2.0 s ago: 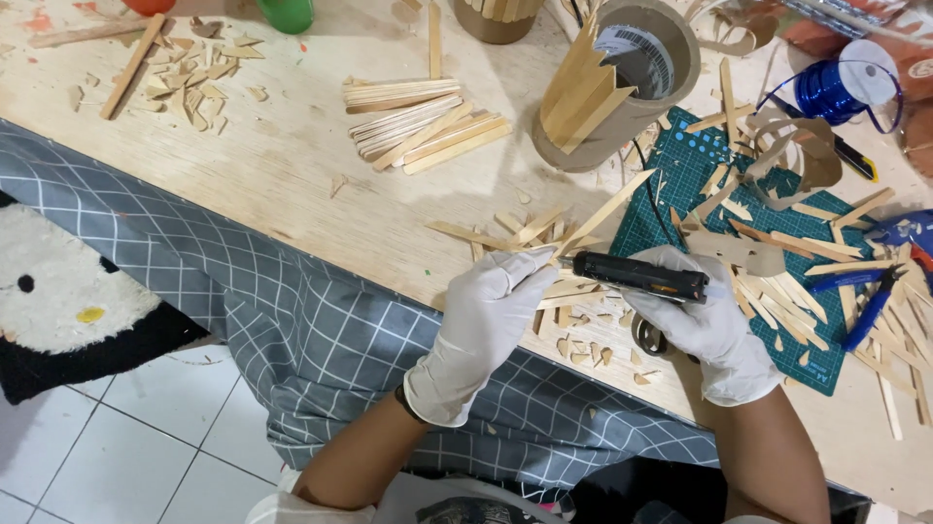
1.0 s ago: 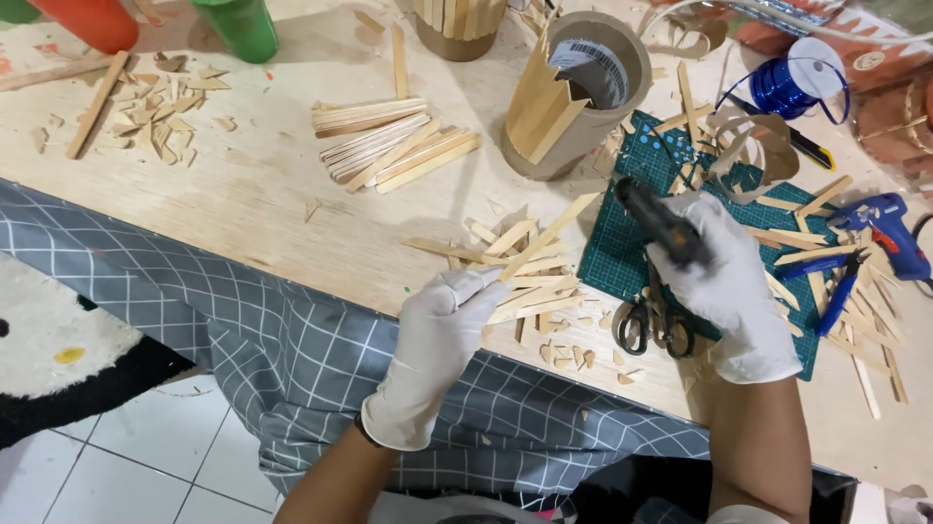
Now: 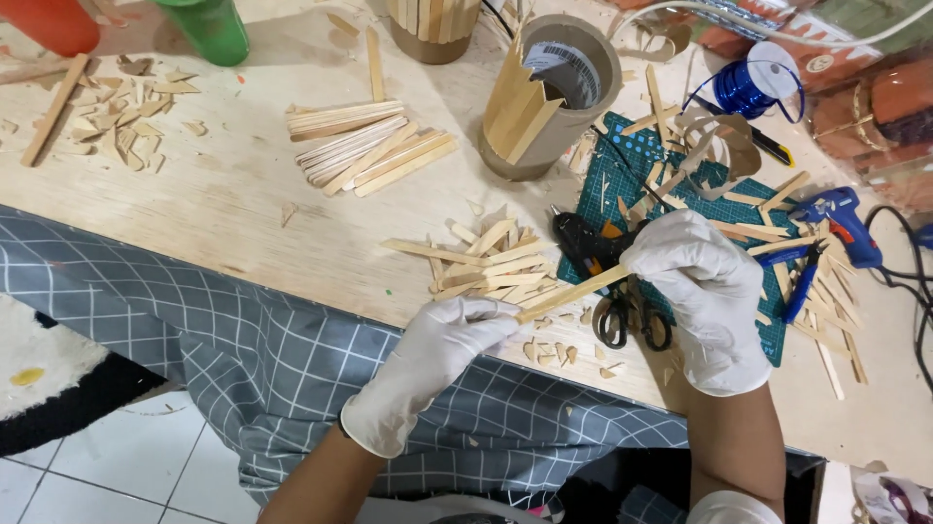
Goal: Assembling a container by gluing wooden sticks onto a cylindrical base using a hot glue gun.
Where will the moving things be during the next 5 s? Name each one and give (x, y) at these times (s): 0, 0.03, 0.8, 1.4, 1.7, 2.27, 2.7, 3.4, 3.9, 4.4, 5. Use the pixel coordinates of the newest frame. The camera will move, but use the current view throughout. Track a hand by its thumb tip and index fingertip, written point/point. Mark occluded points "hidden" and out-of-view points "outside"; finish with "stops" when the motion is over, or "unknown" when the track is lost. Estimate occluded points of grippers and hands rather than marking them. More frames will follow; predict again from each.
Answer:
black hot glue gun: (588, 247) (588, 247) (588, 247) (588, 247) (588, 247) (588, 247) (588, 247) (588, 247) (588, 247) (605, 257) (638, 291)
cylindrical container clad with sticks: (548, 98) (548, 98) (557, 103) (558, 101) (557, 100) (558, 100) (563, 99) (554, 99) (554, 117) stops
pointed wooden stick: (574, 293) (578, 292) (548, 155) (541, 148) (539, 149) (537, 144) (544, 140) (549, 132) stops
left hand: (514, 326)/(515, 315) (519, 323)/(520, 316) (524, 183)/(488, 109) (532, 172)/(494, 113) (534, 171)/(494, 114) (532, 169)/(494, 115) (534, 171)/(494, 115) (523, 168)/(491, 110) (481, 290)/(474, 265) (471, 278)/(461, 265) (516, 298)/(517, 277)
right hand: (638, 267)/(635, 265) (644, 265)/(640, 262) (600, 123)/(590, 123) (589, 100)/(585, 108) (591, 90)/(588, 104) (592, 101)/(589, 106) (578, 141)/(569, 89) (561, 132)/(589, 110) (677, 253)/(630, 210) (658, 264)/(612, 227) (630, 303)/(609, 280)

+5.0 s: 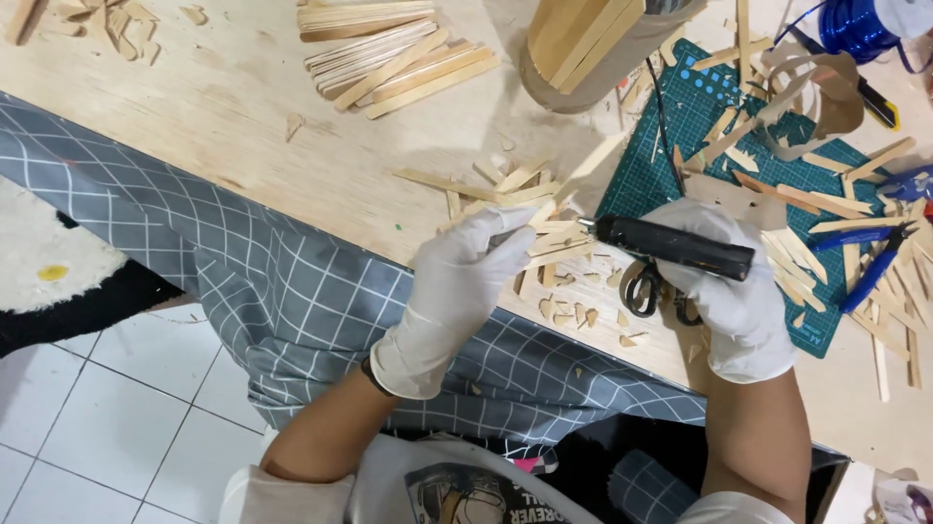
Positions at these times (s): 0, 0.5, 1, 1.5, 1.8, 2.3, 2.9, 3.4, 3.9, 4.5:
black hot glue gun: (674, 246) (654, 245) (672, 235) (706, 208) (700, 194) (638, 205) (631, 203) stops
cylindrical container clad with sticks: (601, 38) (601, 38) (601, 38) (601, 38) (601, 38) (601, 38) (601, 38) (601, 38) (624, 8) (619, 15)
pointed wooden stick: (577, 176) (601, 178) (598, 185) (587, 194) (569, 193) (583, 226) (618, 267) (673, 91) (628, 41) (625, 35)
left hand: (531, 240)/(535, 218) (548, 248)/(549, 225) (547, 249)/(554, 222) (537, 252)/(552, 225) (519, 251)/(529, 227) (522, 268)/(532, 284) (551, 294)/(552, 276) (522, 128)/(526, 37) (589, 113)/outside (591, 109)/outside
right hand: (661, 260)/(641, 232) (657, 260)/(639, 258) (664, 251)/(657, 245) (692, 232)/(679, 202) (694, 218)/(704, 216) (682, 205)/(676, 179) (683, 229)/(689, 224) (752, 58)/(748, 48) outside outside

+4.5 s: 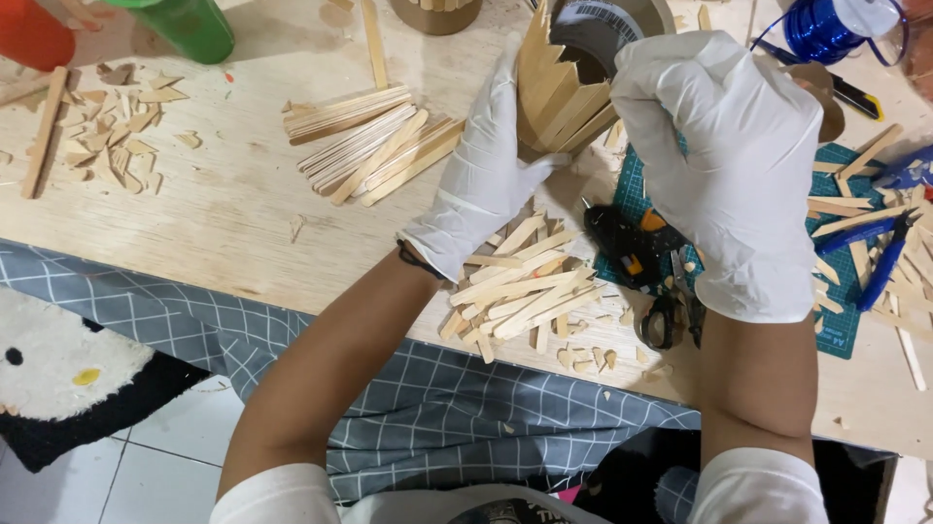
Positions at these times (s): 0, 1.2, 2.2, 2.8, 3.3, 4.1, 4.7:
black hot glue gun: (627, 245) (627, 245) (627, 245) (627, 245) (627, 245) (656, 221) (650, 216)
pointed wooden stick: (590, 130) (586, 131) (595, 116) (569, 124) (568, 114) (546, 102) (546, 102)
left hand: (571, 159)/(512, 49) (570, 159)/(513, 45) (583, 142)/(510, 49) (589, 156)/(525, 43) (584, 161)/(515, 34) (442, 220)/(460, 205) (431, 249)/(430, 261)
right hand: (659, 69)/(633, 78) (617, 109)/(625, 76) (595, 122)/outside (567, 126)/(635, 16) (720, 248)/(685, 212) (700, 243)/(670, 204) (654, 260)/(659, 209)

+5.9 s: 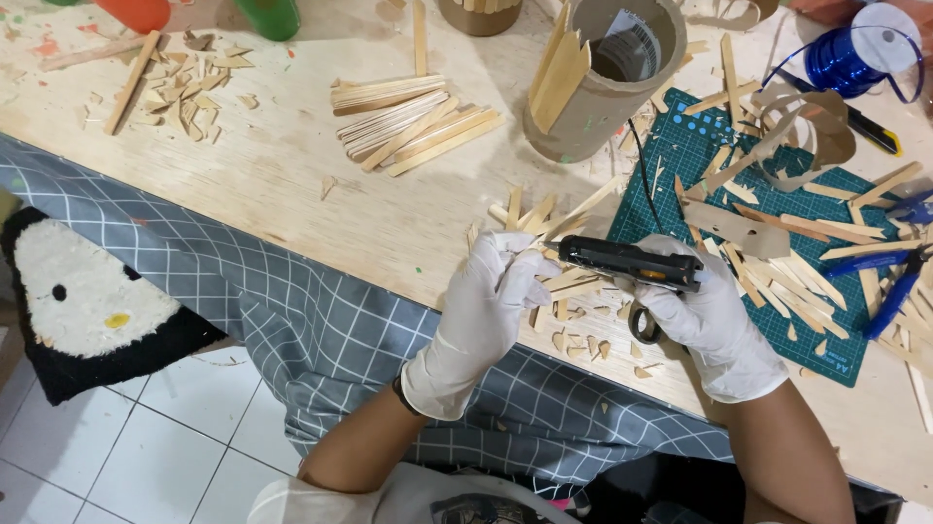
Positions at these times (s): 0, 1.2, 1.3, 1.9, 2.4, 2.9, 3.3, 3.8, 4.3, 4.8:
black hot glue gun: (628, 262) (616, 241) stops
cylindrical container clad with sticks: (604, 77) (604, 77) (604, 77) (604, 77) (604, 77) (604, 77) (604, 77) (604, 77) (604, 77) (577, 49)
pointed wooden stick: (579, 211) (561, 258) (572, 268) (606, 280) (610, 254) (569, 127) hidden hidden hidden hidden
left hand: (532, 255)/(531, 245) (499, 283)/(506, 272) (506, 295)/(519, 271) (531, 315)/(529, 276) (525, 248)/(541, 266) (542, 74)/(576, 83) (576, 47)/(586, 62) (567, 45)/(586, 60) (568, 41)/(589, 62) (602, 55)/(631, 69)
right hand: (616, 286)/(620, 254) (645, 255)/(649, 215) (637, 267)/(648, 226) (666, 276)/(660, 250) (653, 275)/(642, 234) (712, 222)/(677, 190) (705, 220)/(669, 190) (704, 220)/(666, 193) (662, 225)/(678, 176) (573, 132)/(626, 50)

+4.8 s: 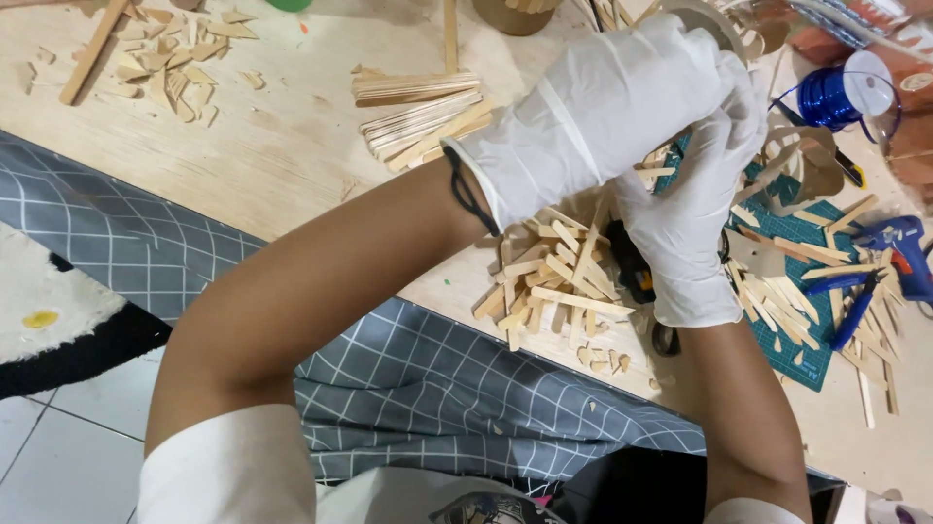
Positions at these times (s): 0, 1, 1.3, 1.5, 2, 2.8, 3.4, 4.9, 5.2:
black hot glue gun: (630, 262) (630, 262) (630, 262) (630, 262) (630, 262) (630, 262) (630, 262) (724, 236) (791, 235)
pointed wooden stick: hidden hidden hidden hidden hidden hidden hidden (603, 229) (597, 197)
left hand: (661, 75)/(689, 93) (662, 48)/(686, 73) (670, 52)/(696, 75) (675, 60)/(700, 74) (710, 92)/(736, 23) (632, 155)/(607, 47) (633, 151)/(606, 64) (537, 249)/(530, 249) (565, 254)/(560, 249)
right hand: (621, 149)/(702, 76) (665, 129)/(737, 99) (669, 123)/(735, 75) (699, 94)/(736, 103) (686, 110)/(727, 95) (675, 108)/(698, 89) (688, 101)/(700, 91) (734, 272)/(734, 234) (778, 283)/(772, 258)

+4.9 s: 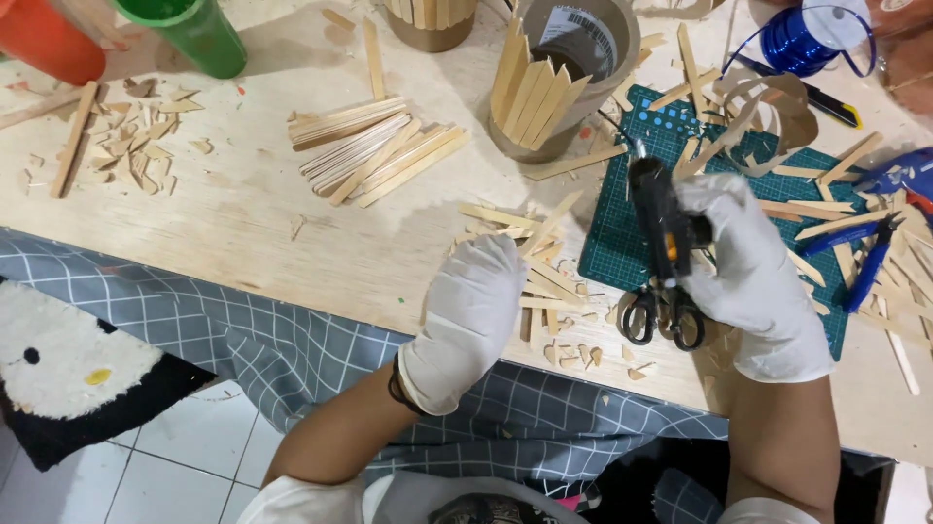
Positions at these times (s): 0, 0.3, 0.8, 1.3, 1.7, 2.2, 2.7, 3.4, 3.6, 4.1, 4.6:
black hot glue gun: (660, 215) (719, 205) (628, 258) (620, 264) (649, 245) (661, 209) (603, 218) stops
cylindrical container clad with sticks: (561, 79) (561, 79) (561, 79) (561, 79) (561, 79) (561, 79) (561, 79) (561, 79) (561, 79) (566, 65) (573, 63)
pointed wooden stick: (548, 226) (525, 197) (556, 211) (563, 214) (567, 215) (553, 231) (585, 265) (608, 299) (644, 252) (572, 129) (567, 120)
left hand: (486, 255)/(480, 255) (502, 258)/(500, 253) (521, 271)/(522, 259) (528, 275)/(527, 265) (528, 279)/(529, 270) (507, 287)/(514, 278) (522, 323)/(529, 299) (541, 319)/(551, 312) (511, 301)/(538, 286) (549, 169)/(496, 29) (560, 158)/(503, 40)
right hand: (681, 250)/(670, 212) (714, 258)/(713, 231) (638, 273)/(621, 250) (637, 269)/(613, 271) (649, 262)/(645, 248) (674, 234)/(664, 218) (650, 232)/(647, 206) (641, 249)/(645, 239) (709, 223)/(704, 213) (623, 92)/(629, 84) (610, 94)/(613, 76)

